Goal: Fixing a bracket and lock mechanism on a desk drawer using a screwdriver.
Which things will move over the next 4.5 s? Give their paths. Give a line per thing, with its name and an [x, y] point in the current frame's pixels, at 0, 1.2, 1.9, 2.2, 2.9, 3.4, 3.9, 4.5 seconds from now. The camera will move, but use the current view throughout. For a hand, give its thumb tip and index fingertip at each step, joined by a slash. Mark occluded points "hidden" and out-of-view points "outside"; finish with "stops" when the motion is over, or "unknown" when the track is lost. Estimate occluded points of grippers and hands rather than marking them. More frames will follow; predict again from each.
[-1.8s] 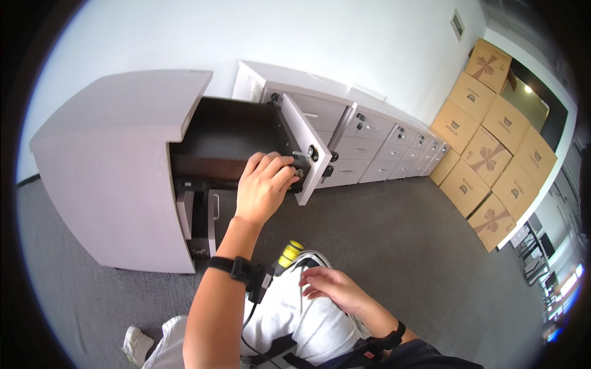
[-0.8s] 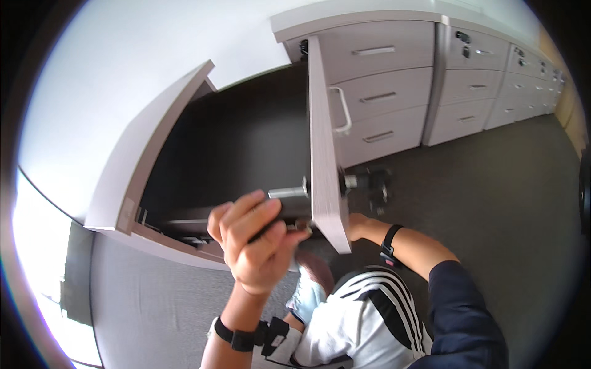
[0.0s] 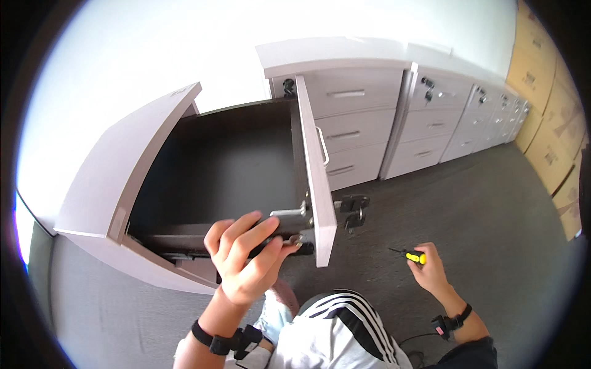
black and yellow screwdriver: [412, 255] outside outside outside outside outside outside outside
small metal lock bracket: [293, 240] [318, 216] [319, 215] [320, 212] [318, 212] [317, 210] stops
left hand: [287, 242]/[278, 243] [301, 230]/[288, 231] [299, 231]/[286, 231] [299, 228]/[285, 230] [298, 230]/[282, 228] [298, 228]/[282, 226] [297, 227]/[280, 227] [300, 226]/[284, 223]
right hand: [410, 259]/[419, 246] [359, 358]/outside [354, 367]/outside [359, 359]/[364, 357] [349, 362]/[377, 345] [373, 356]/[390, 357] [354, 350]/[337, 357] [368, 347]/[329, 354]

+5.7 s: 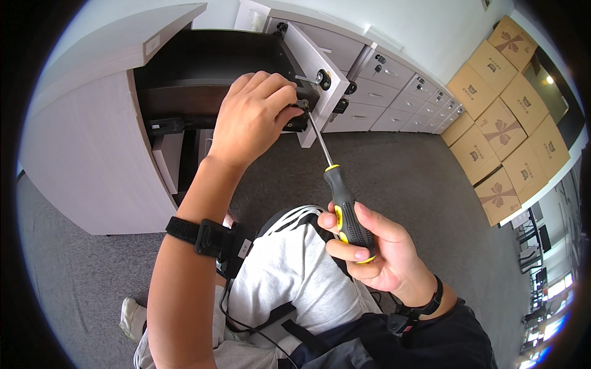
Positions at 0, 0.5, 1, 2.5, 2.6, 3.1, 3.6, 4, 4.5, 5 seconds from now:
black and yellow screwdriver: [337, 184] [364, 173] [380, 155] [333, 166] [332, 175] [353, 207] [338, 210] stops
small brass screw: hidden hidden hidden hidden hidden [312, 216] hidden hidden hidden [312, 131]
left hand: [294, 108]/[288, 98] [289, 111]/[290, 92] [286, 241]/[285, 243] [293, 280]/[256, 297] [305, 283]/[271, 295] [261, 230]/[257, 233] [272, 246]/[270, 248] [259, 159]/[253, 141] [280, 123]/[287, 90] [286, 120]/[283, 101]
right hand: [365, 193]/[333, 218] [364, 191]/[338, 207] [342, 207]/[312, 213] [307, 224]/[274, 227] [310, 235]/[281, 234] [342, 223]/[348, 219] [306, 218]/[307, 209] [313, 208]/[317, 212] [319, 211]/[309, 205] [309, 141]/[287, 139]

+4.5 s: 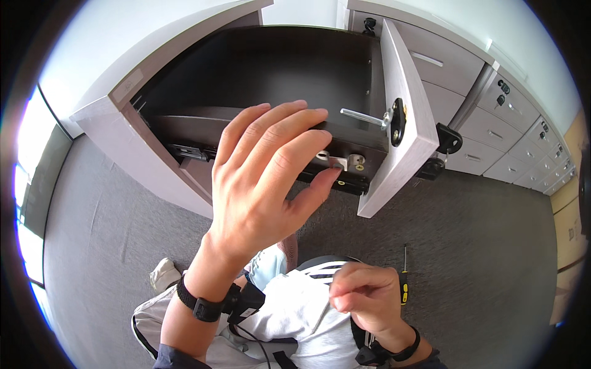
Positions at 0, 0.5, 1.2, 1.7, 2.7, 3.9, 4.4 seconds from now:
small brass screw: hidden [314, 224] [346, 216] hidden hidden hidden hidden
left hand: [328, 167]/[325, 125] [333, 166]/[321, 141] [336, 164]/[321, 134] [332, 166]/[327, 145] [333, 166]/[327, 144] [332, 164]/[328, 142] [329, 104]/[320, 55]
right hand: [334, 300]/[330, 286] [332, 224]/[299, 210] [339, 224]/[367, 197] [465, 225]/[453, 171] [375, 145]/[362, 54] [371, 145]/[359, 55] [364, 145]/[362, 49]

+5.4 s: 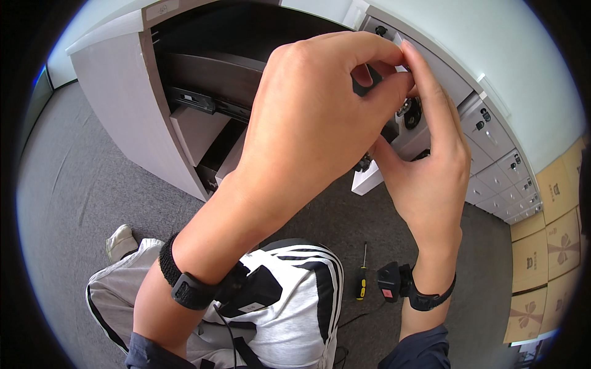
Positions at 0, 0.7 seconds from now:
small brass screw: [403, 69] [328, 132]
left hand: [398, 78]/[397, 55] [320, 143]/[319, 135]
right hand: [384, 124]/[404, 48] [365, 125]/[378, 50]

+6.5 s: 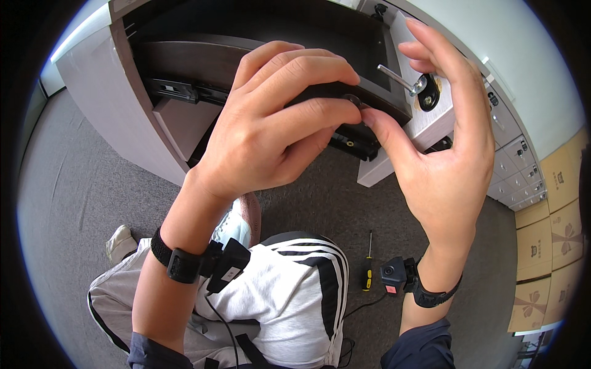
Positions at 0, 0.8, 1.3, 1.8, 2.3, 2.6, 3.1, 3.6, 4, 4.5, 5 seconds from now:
black and yellow screwdriver: [368, 263] [368, 263] [368, 263] [363, 260] [379, 269] [345, 280] [350, 263] [350, 262] [349, 261] [352, 264] [355, 266]
small metal lock bracket: [358, 104] [359, 106] [369, 118] [364, 114] stops
left hand: [323, 115]/[346, 113] [334, 114]/[345, 101] [329, 115]/[343, 107] [320, 103]/[335, 101] [325, 110]/[337, 96] [331, 114]/[340, 102] [325, 109]/[339, 99] [329, 109]/[335, 97] [329, 108]/[336, 94] [331, 107]/[338, 92] [324, 105]/[341, 95]
right hand: [372, 105]/[386, 18] [374, 107]/[392, 20] [406, 221]/[421, 205] [355, 275]/[369, 270] [375, 302]/[362, 285] [350, 329]/[315, 314] [362, 316]/[316, 303] [370, 312]/[315, 301] [357, 311]/[307, 304] [366, 312]/[310, 302] [386, 311]/[318, 309]

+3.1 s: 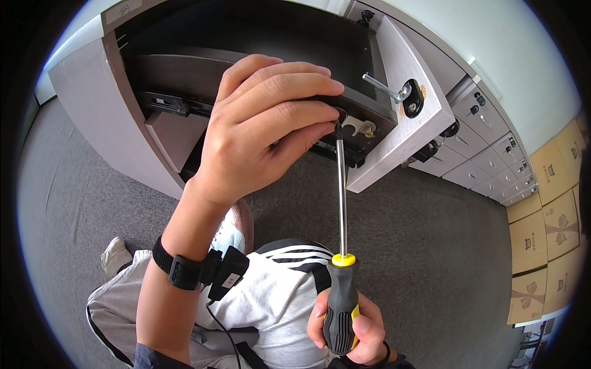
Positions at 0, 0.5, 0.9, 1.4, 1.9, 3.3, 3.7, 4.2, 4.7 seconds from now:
black and yellow screwdriver: [344, 268] [344, 267] [342, 266] [346, 268] [349, 270] [325, 271] [314, 270] stops
left hand: [314, 120]/[328, 111] [318, 121]/[324, 109] [318, 119]/[324, 106] [320, 118]/[326, 104] [313, 117]/[329, 108] [309, 129]/[326, 112] [295, 140]/[301, 118] [317, 127]/[330, 113] [315, 127]/[326, 99]
right hand: [358, 317]/[313, 307] [365, 313]/[312, 306] [353, 312]/[304, 308] [361, 314]/[307, 307] [381, 311]/[315, 313] [346, 325]/[270, 319] [329, 328]/[249, 319] [324, 329]/[254, 314] [328, 332]/[253, 322]

